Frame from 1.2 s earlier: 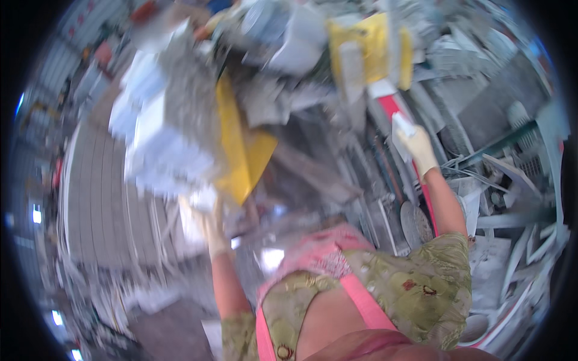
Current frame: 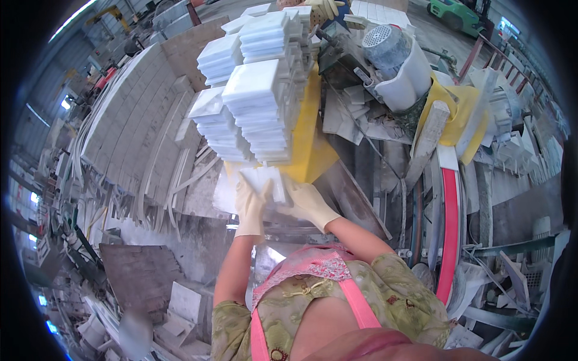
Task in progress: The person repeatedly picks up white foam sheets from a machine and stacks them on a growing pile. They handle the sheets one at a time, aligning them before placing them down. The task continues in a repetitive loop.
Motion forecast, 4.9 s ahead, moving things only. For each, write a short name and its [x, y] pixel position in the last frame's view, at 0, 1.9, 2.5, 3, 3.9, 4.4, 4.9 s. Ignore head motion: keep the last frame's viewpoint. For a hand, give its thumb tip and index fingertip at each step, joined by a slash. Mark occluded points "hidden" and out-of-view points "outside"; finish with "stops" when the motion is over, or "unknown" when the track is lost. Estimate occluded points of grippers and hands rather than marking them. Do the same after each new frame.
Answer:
small stack of white tiles: [261, 182] [261, 197] [260, 190] [260, 185] [262, 188] [267, 197] [255, 196]
left hand: [269, 182]/[238, 173] [247, 211]/[241, 205] [261, 201]/[246, 204] [279, 203]/[238, 169] [264, 195]/[235, 167] [264, 212]/[244, 170] [245, 220]/[235, 169]
right hand: [280, 209]/[287, 172] [270, 163]/[254, 164] [264, 171]/[260, 172] [261, 170]/[253, 165] [290, 167]/[283, 165] [297, 189]/[286, 183] [285, 198]/[272, 188]

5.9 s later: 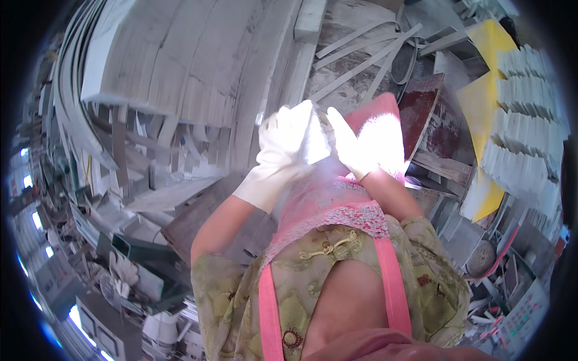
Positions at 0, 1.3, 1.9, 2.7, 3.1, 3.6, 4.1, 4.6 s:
small stack of white tiles: [310, 134] outside outside outside outside outside outside outside
left hand: [307, 148]/[308, 105] outside outside outside stops
right hand: [332, 112]/[313, 113] outside outside outside outside outside outside [387, 47]/[389, 47]

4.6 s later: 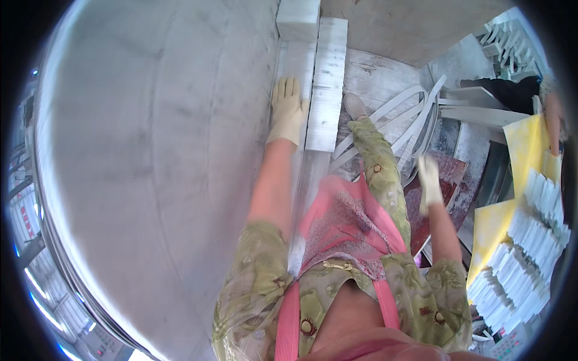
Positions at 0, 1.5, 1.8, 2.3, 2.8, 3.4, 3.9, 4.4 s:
small stack of white tiles: hidden hidden hidden [503, 304] [503, 304] [504, 304] [509, 299] [515, 283]
left hand: [306, 102]/[295, 83] [392, 290]/[389, 285] [436, 329]/[430, 332] [467, 331]/[467, 328] [483, 326]/[485, 320] [495, 318]/[495, 311] [494, 316]/[495, 309] [487, 312]/[487, 304]
right hand: [415, 159]/[417, 154] [415, 296]/[410, 295] [430, 285]/[426, 284] [438, 298]/[433, 297] [480, 302]/[480, 300] [495, 287]/[504, 284] [503, 281]/[510, 279] [514, 269]/[515, 264]

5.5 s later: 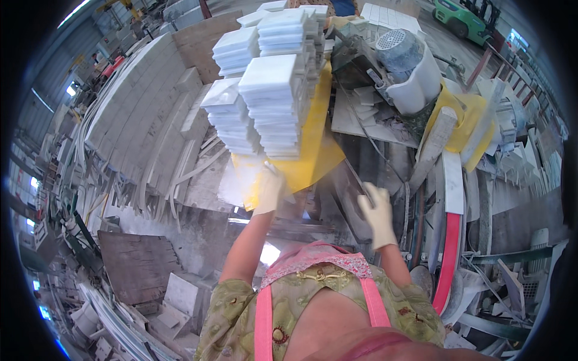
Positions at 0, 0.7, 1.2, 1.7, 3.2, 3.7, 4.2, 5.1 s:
small stack of white tiles: [269, 171] [261, 176] [262, 180] [261, 178] [259, 189] [259, 184] stops
white square tile: hidden hidden hidden hidden [446, 190] [446, 234] [446, 243] [449, 216]
left hand: [278, 168]/[272, 170] [270, 172]/[259, 164] [271, 168]/[262, 165] [270, 165]/[261, 164] [264, 173]/[258, 169] [266, 167]/[261, 165] [268, 167]/[258, 160] [266, 169]/[256, 166]
right hand: [362, 200]/[367, 187] [434, 225]/[448, 215] [434, 226]/[447, 217] [435, 227]/[446, 221] [442, 171]/[452, 166] [450, 215]/[458, 203] [443, 245]/[453, 227] [442, 223]/[454, 202]

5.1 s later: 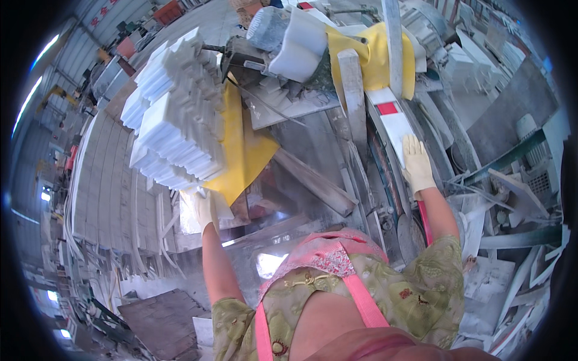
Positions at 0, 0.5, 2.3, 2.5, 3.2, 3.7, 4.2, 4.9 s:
white square tile: [408, 152] [349, 146] hidden hidden hidden hidden hidden hidden
white square tile: hidden hidden [385, 103] [384, 106] [400, 140] [407, 154] [407, 149] [400, 148]
right hand: [404, 163]/[406, 136] [343, 142]/[350, 146] [388, 112]/[398, 107] [376, 105]/[388, 95] [393, 150]/[401, 133] [411, 195]/[412, 167] [414, 172]/[416, 152] [403, 151]/[405, 135]

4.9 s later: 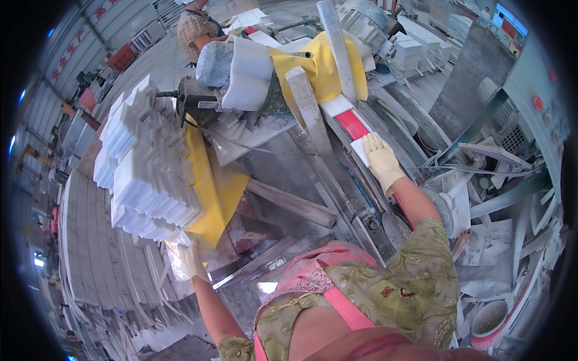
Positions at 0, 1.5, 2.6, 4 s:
right hand: [369, 152]/[367, 136] [276, 210]/[275, 202] [353, 188]/[364, 187] [353, 187]/[365, 186]

